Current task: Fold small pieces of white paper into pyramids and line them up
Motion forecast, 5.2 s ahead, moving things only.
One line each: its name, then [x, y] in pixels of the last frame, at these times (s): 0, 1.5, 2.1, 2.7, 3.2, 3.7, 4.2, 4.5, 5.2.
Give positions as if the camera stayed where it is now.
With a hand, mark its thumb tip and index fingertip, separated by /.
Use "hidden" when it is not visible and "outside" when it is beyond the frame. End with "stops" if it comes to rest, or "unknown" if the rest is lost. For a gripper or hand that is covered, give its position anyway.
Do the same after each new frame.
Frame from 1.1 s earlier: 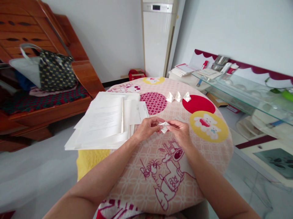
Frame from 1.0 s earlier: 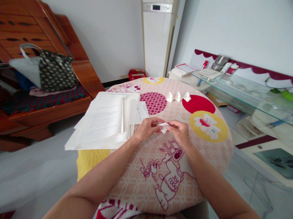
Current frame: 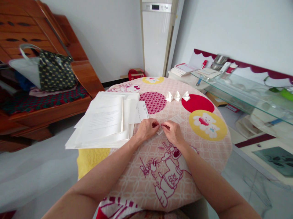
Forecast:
small white folded paper pyramid: [160, 129] [159, 129] [158, 130] [158, 129] [158, 127] [157, 127] [161, 122] stops
left hand: [157, 126]/[159, 127] [154, 127]/[158, 127] [154, 127]/[159, 126] [152, 128]/[158, 126] [152, 128]/[157, 125] [151, 127]/[159, 123] [154, 124]/[161, 120] [154, 124]/[159, 122] [155, 124]/[159, 118]

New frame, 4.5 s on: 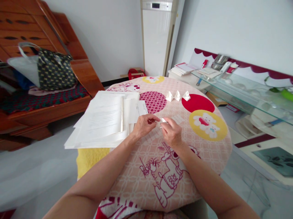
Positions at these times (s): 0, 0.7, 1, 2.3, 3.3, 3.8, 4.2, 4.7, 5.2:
small white folded paper pyramid: [161, 122] [161, 123] [162, 124] [161, 124] [162, 124] [162, 127] [163, 128] [162, 130] [158, 129]
right hand: [164, 125]/[159, 126] [164, 125]/[162, 125] [163, 125]/[162, 127] [167, 126]/[163, 120] [166, 124]/[163, 124] [166, 125]/[171, 131] [167, 126]/[172, 133] [166, 127]/[173, 133] [165, 128]/[163, 123]

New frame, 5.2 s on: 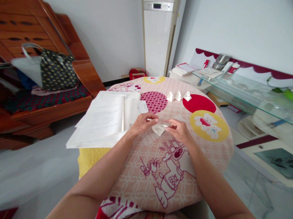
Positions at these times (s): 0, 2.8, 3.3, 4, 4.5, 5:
small white folded paper pyramid: [159, 129] [197, 97] stops
small white printed paper sheet: [141, 109] [141, 109] [141, 110] [150, 112] [160, 116] [160, 123]
left hand: [160, 122]/[159, 122] [156, 125]/[159, 125] [143, 124]/[151, 118] [152, 121]/[154, 122] [152, 124]/[153, 124] [151, 123]/[147, 127]
right hand: [166, 128]/[164, 124] [183, 104]/[181, 104] [171, 118]/[170, 119] [167, 123]/[164, 115] [170, 123]/[171, 126] [171, 123]/[173, 127]

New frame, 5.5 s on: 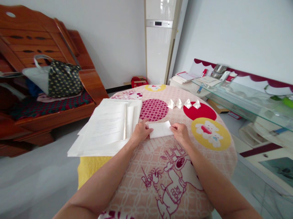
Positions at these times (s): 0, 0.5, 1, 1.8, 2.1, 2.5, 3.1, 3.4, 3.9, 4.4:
left hand: [151, 129]/[149, 121] [150, 129]/[147, 119] [150, 129]/[147, 117] [150, 129]/[146, 117] [150, 128]/[147, 118] [150, 129]/[149, 120] [155, 131]/[162, 130] [160, 134]/[163, 130] stops
right hand: [171, 127]/[171, 131] [171, 128]/[168, 123] [171, 128]/[167, 129] [170, 128]/[167, 129] [170, 128]/[168, 129] [170, 128]/[167, 129] [170, 127]/[168, 129] [172, 127]/[171, 129] [166, 133]/[164, 135] [171, 135]/[170, 135]

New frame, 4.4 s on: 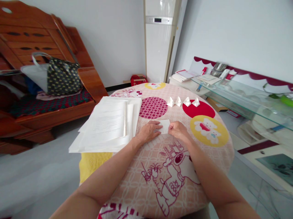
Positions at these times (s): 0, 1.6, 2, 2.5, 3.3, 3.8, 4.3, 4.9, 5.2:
left hand: [159, 132]/[162, 126] [155, 135]/[160, 128] [157, 130]/[158, 131] [158, 128]/[161, 123] [158, 132]/[156, 135] [156, 129]/[156, 127] [156, 129]/[155, 123] stops
right hand: [171, 132]/[169, 133] [165, 131]/[164, 131] [162, 133]/[162, 133] [170, 126]/[168, 128] [170, 133]/[171, 135] [169, 132]/[169, 129] [169, 132]/[169, 132] stops

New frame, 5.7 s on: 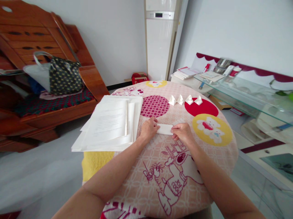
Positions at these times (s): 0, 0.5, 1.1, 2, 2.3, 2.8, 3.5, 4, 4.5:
left hand: [157, 127]/[157, 123] [158, 126]/[163, 127] [163, 131]/[168, 130] [163, 131]/[167, 130] [163, 131]/[168, 130] [163, 133]/[168, 130] [163, 133]/[167, 129] [156, 133]/[166, 129] [154, 128]/[163, 123]

